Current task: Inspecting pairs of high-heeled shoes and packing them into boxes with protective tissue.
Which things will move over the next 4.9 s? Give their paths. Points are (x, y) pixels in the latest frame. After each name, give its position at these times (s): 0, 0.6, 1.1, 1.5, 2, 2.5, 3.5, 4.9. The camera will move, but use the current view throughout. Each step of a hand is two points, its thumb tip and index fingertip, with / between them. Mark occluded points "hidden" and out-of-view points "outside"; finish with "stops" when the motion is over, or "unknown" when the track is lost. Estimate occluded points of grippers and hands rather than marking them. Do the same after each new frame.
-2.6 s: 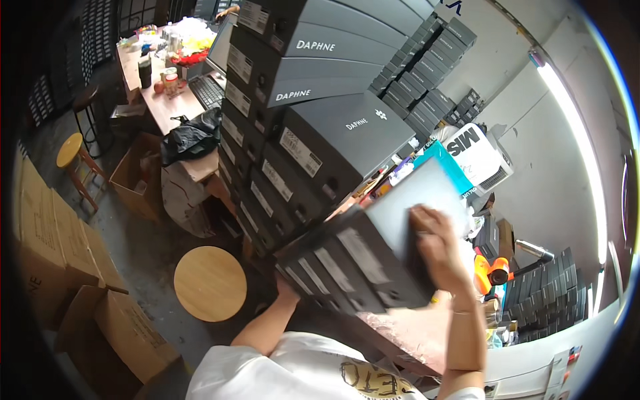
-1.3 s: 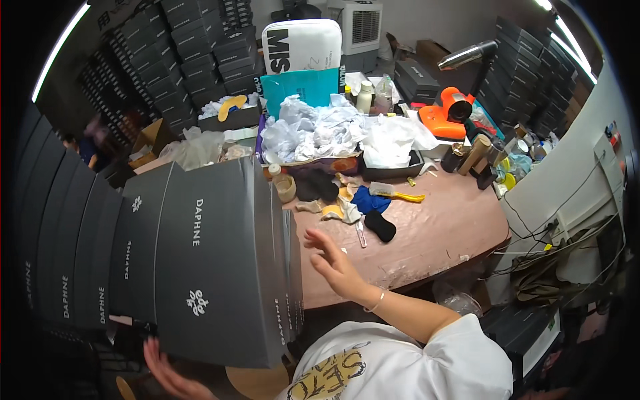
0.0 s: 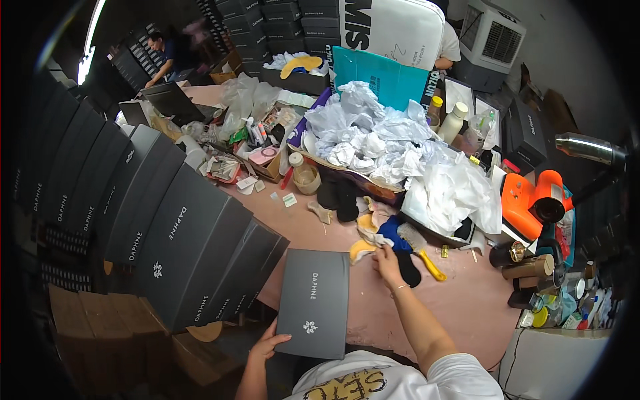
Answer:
dark grey shoe box base: (314, 303) (331, 298) (328, 295) (328, 295) (329, 293) (333, 293) (333, 293) (370, 292)
dark grey shoe box lid: (314, 301) (329, 294) (329, 293) (328, 293) (329, 291) (262, 289) stops
blue cloth: (394, 234) (394, 234) (394, 234) (393, 238) (391, 244) (401, 250) (293, 206) (281, 203)
beige and yellow rag: (368, 236) (383, 230) (369, 237) (384, 226) (380, 232) stops
left hand: (291, 337)/(286, 314) (310, 300)/(299, 296) (307, 300)/(302, 298) (307, 299)/(303, 296) (306, 296)/(298, 291) (364, 242)/(372, 236) (273, 205)/(285, 206) (328, 326)/(334, 306)
right hand: (376, 250)/(375, 246) (349, 217)/(349, 193) (374, 258)/(377, 237) (390, 229)/(396, 217) (394, 252)/(399, 242) (417, 240)/(416, 232) (401, 237)/(408, 221) (382, 319)/(387, 308)

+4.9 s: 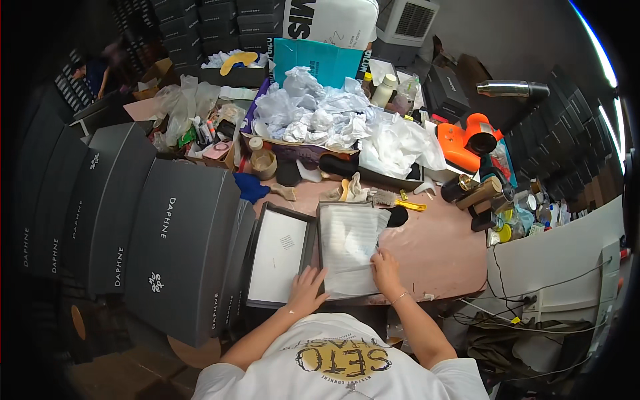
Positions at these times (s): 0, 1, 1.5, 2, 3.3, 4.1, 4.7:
dark grey shoe box base: (349, 250) (347, 248) (347, 248) (347, 248) (347, 248) (366, 245) (346, 259)
white foam wrapping sheet: (352, 245) (289, 252) (289, 252) (289, 252) (295, 248) (363, 249) (347, 261)
small white printed packet: hidden hidden (327, 266) (324, 269) hidden (312, 271) (312, 271)
white tissue shoe bag: hidden (341, 241) (340, 233) (434, 244) stops
left hand: (327, 293)/(324, 272) (328, 264)/(323, 250) (313, 261)/(320, 257) (309, 256)/(324, 257) (327, 260)/(323, 255) (332, 251)/(329, 241) (304, 284)/(297, 277)
right hand: (370, 268)/(371, 256) (355, 260)/(358, 254) (345, 245)/(342, 229) (325, 276)/(327, 263) (402, 239)/(397, 238) (400, 261)/(406, 243) (384, 258)/(385, 250)

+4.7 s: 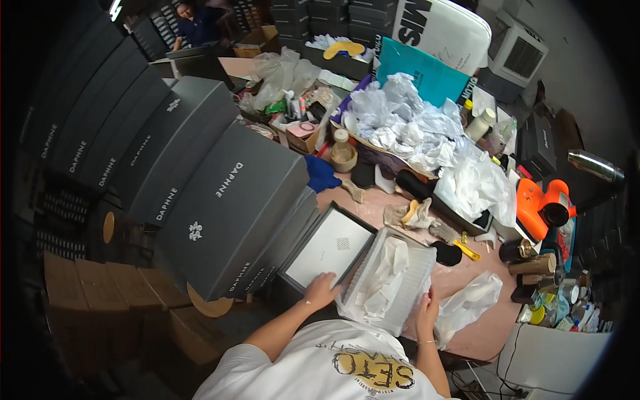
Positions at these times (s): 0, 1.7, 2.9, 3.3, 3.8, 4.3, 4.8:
dark grey shoe box base: (388, 280) (351, 255) (356, 255) (386, 262) stops
dark grey shoe box lid: (328, 252) (234, 191) stops
white foam wrapping sheet: (388, 282) (361, 258) (355, 252) (386, 268) stops
cream high-heeled shoe: hidden (416, 287) (411, 287) (391, 272) (384, 296) (361, 296) (372, 277)
white tissue shoe bag: (384, 277) (414, 286) (411, 262) (391, 251) (391, 259) (387, 255) (387, 255)
crumpled tissue wad: hidden hidden hidden hidden (402, 304) (412, 305) (371, 264)
left hand: (339, 284)/(335, 274) (338, 265)/(332, 237) (336, 262)/(325, 241) (361, 237)/(371, 245) (382, 225)/(385, 223) (385, 271)/(390, 283) (366, 280)/(358, 256)
right hand: (422, 295)/(427, 287) (434, 268)/(426, 264) (393, 317)/(410, 292) (383, 318)/(394, 291) (405, 325)/(398, 308) (421, 322)/(408, 313) (371, 269)/(379, 257)

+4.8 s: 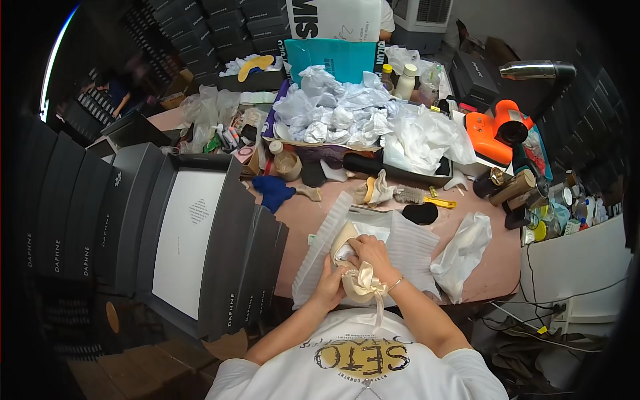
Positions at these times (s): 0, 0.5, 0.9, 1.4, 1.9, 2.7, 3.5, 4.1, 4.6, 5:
cream high-heeled shoe: (355, 265) (308, 262) (332, 272) (324, 265) (329, 281) (333, 272) (321, 278) (320, 274) stops
crumpled tissue wad: (346, 254) (359, 239) (352, 245) stops
white toe insert: hidden (305, 253) hidden hidden hidden hidden hidden hidden hidden (322, 276)
left hand: (350, 270)/(334, 251) (306, 266)/(313, 259) (328, 280)/(326, 266) (298, 260)/(323, 256) (292, 248)/(303, 250) (308, 254)/(327, 252) (296, 262)/(324, 263) (297, 261)/(322, 260) stops
right hand: (351, 258)/(353, 245) (357, 249)/(359, 241) (327, 264)/(321, 254) (321, 278)/(320, 272) (308, 283)/(317, 271) (307, 263)/(320, 261) (330, 280)/(325, 270) (346, 216)/(356, 213) (322, 279)/(323, 271) (316, 275)/(319, 254)

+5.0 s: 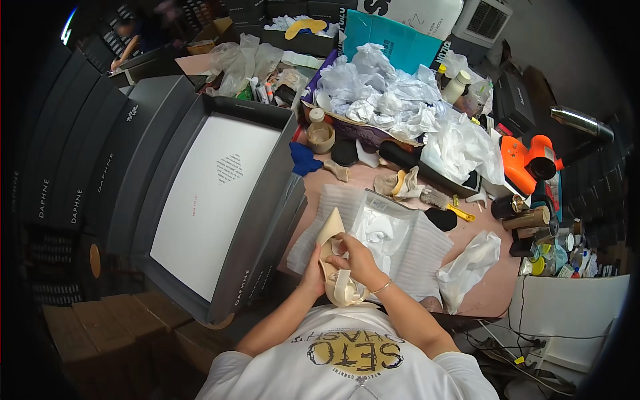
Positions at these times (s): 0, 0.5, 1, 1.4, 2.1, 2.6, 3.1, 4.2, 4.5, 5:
cream high-heeled shoe: (336, 257) (332, 256) (338, 255) (336, 256) (342, 278) (327, 255) (332, 258) (337, 251) (353, 239) (413, 246)
crumpled tissue wad: (377, 235) (377, 235) (377, 235) hidden hidden (360, 235) (329, 244) (333, 231) (341, 221) (366, 225)
white toe insert: (338, 261) (326, 253) (336, 243) (328, 251) (327, 245) (326, 242) hidden hidden hidden hidden
left hand: (315, 241)/(337, 241) (313, 241)/(332, 244) (310, 242)/(335, 241) (332, 255)/(336, 250) (325, 246)/(336, 249) (316, 245)/(333, 251) (318, 244)/(333, 247) (319, 237)/(340, 239) (321, 230)/(332, 232) (328, 247)/(322, 234)
right hand: (332, 259)/(339, 238) (325, 267)/(333, 244) (326, 256)/(329, 249) (342, 249)/(345, 241) (333, 241)/(328, 222) (359, 244)/(364, 231) (334, 256)/(337, 247) (351, 248)/(361, 211) (373, 262)/(375, 241) (438, 269)/(418, 257)

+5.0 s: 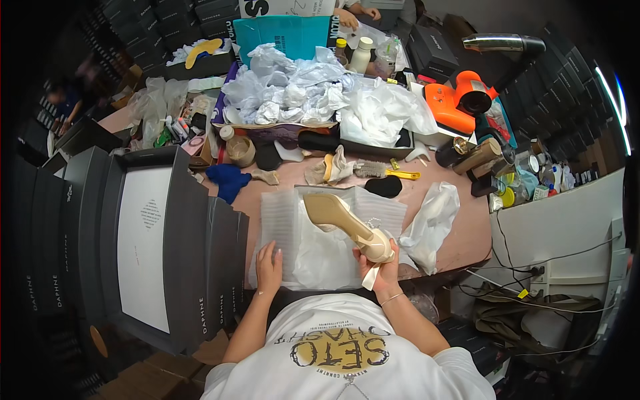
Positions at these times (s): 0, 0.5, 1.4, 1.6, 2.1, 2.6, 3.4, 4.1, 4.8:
dark grey shoe box base: (325, 243) (325, 243) (308, 237) (316, 237) stops
white foam wrapping sheet: (325, 238) (325, 235) (339, 236) (348, 241) stops
cream high-heeled shoe: (348, 226) (328, 227) (317, 229) stops
cream high-heeled shoe: hidden hidden hidden hidden hidden (335, 196) (338, 250) (332, 244) (290, 260)
white tissue shoe bag: (430, 225) (430, 225) (430, 225) (430, 220) (403, 215) (299, 224) (280, 259) (261, 221) (261, 221)
crumpled tissue wad: (304, 220) (329, 215) hidden hidden hidden hidden hidden hidden hidden
crumpled tissue wad: hidden hidden hidden hidden hidden hidden (333, 256) (355, 240) (327, 251)
left hand: (282, 252)/(273, 242) (286, 241)/(284, 238) (271, 237)/(264, 231) (279, 243)/(267, 228) (350, 237)/(353, 218) (286, 245)/(289, 233) (242, 253)/(253, 253) (270, 248)/(260, 229) (262, 248)/(299, 249)
right hand: (394, 237)/(368, 233) (336, 275)/(342, 259) (347, 250)/(362, 228) (414, 234)/(430, 229) (397, 208)/(395, 205) (318, 234)/(314, 204) (338, 260)/(348, 246) (368, 237)/(374, 224) (331, 259)/(332, 243)

